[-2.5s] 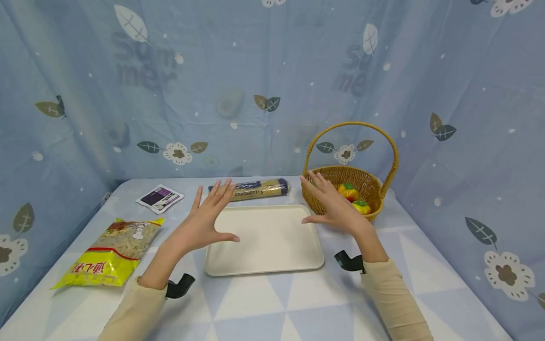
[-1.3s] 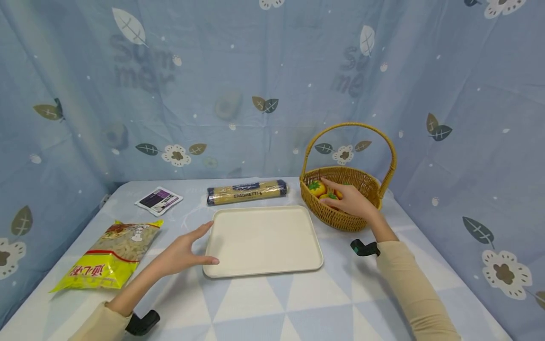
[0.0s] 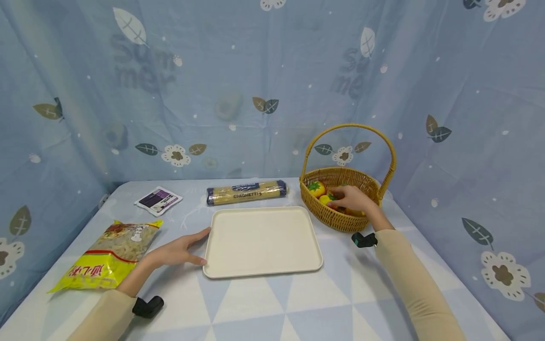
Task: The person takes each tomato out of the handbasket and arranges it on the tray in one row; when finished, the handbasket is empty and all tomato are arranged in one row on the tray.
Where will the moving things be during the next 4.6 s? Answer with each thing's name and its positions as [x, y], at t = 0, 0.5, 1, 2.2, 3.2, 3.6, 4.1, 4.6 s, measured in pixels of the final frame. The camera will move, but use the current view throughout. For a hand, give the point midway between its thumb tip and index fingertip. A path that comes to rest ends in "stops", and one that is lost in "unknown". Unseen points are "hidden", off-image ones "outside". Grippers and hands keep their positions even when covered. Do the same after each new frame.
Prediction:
red-yellow tomato: [328, 201] [329, 201] [331, 202] [338, 195] [320, 195] [308, 197] [290, 200] [268, 203]
right hand: [325, 197] [327, 199] [327, 200] [336, 192] [319, 192] [307, 194] [289, 198] [265, 201]

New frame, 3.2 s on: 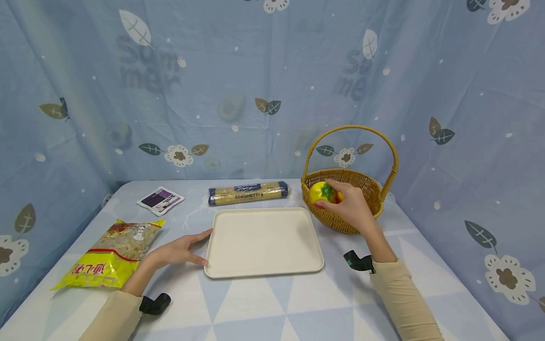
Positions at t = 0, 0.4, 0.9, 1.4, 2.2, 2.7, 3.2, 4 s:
red-yellow tomato: [322, 195] [310, 197] [292, 200] [270, 203] [241, 215] [229, 224] [226, 231] [224, 233]
right hand: [320, 193] [308, 194] [291, 198] [267, 201] [237, 212] [225, 221] [221, 228] [219, 229]

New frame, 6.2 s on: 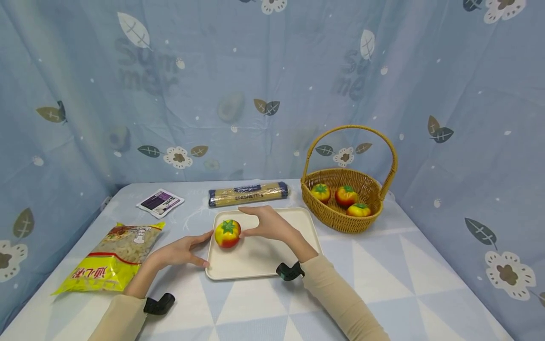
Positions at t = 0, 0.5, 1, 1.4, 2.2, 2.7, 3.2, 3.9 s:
right hand: [236, 222] [251, 217] [268, 211] [283, 208] [319, 202] [340, 196] [347, 189] [348, 192]

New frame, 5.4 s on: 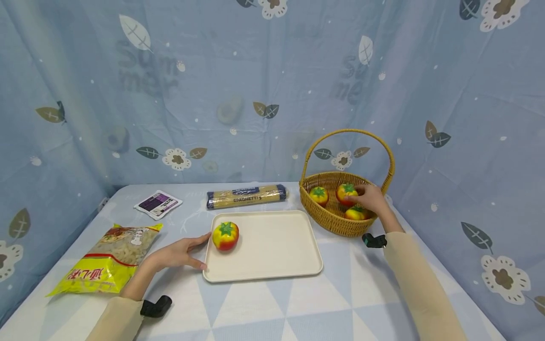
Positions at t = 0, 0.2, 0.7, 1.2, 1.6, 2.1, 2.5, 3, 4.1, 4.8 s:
red-yellow tomato: [347, 194] [348, 191] [344, 188] [335, 190] [323, 195] [308, 200] [290, 203] [268, 211] [254, 233] [252, 234]
right hand: [348, 192] [349, 190] [345, 187] [337, 191] [326, 195] [308, 201] [290, 203] [269, 212] [251, 231] [251, 232]

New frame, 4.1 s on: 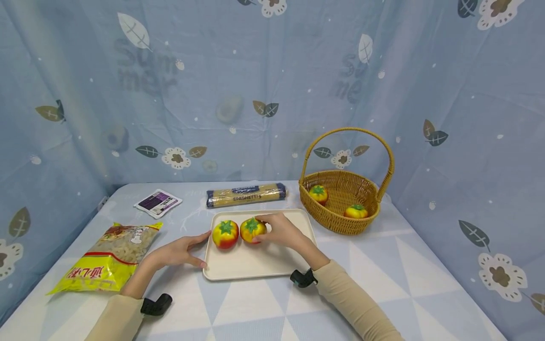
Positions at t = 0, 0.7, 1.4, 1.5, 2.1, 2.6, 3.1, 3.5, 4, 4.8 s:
right hand: [251, 229] [251, 230] [251, 230] [251, 229] [258, 219] [277, 202] [295, 190] [304, 188] [315, 188] [317, 190]

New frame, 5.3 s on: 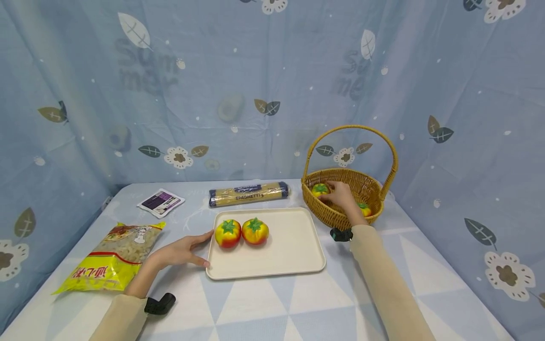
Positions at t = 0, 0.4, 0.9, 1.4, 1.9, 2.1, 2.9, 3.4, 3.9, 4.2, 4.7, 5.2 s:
red-yellow tomato: [321, 192] [321, 192] [326, 189] [327, 183] [315, 184] [312, 188] [296, 200] [292, 208] [289, 219] [287, 225] [283, 229] [281, 229]
right hand: [320, 189] [320, 190] [325, 186] [325, 180] [316, 182] [312, 185] [296, 199] [291, 207] [288, 217] [285, 222] [282, 225] [280, 225]

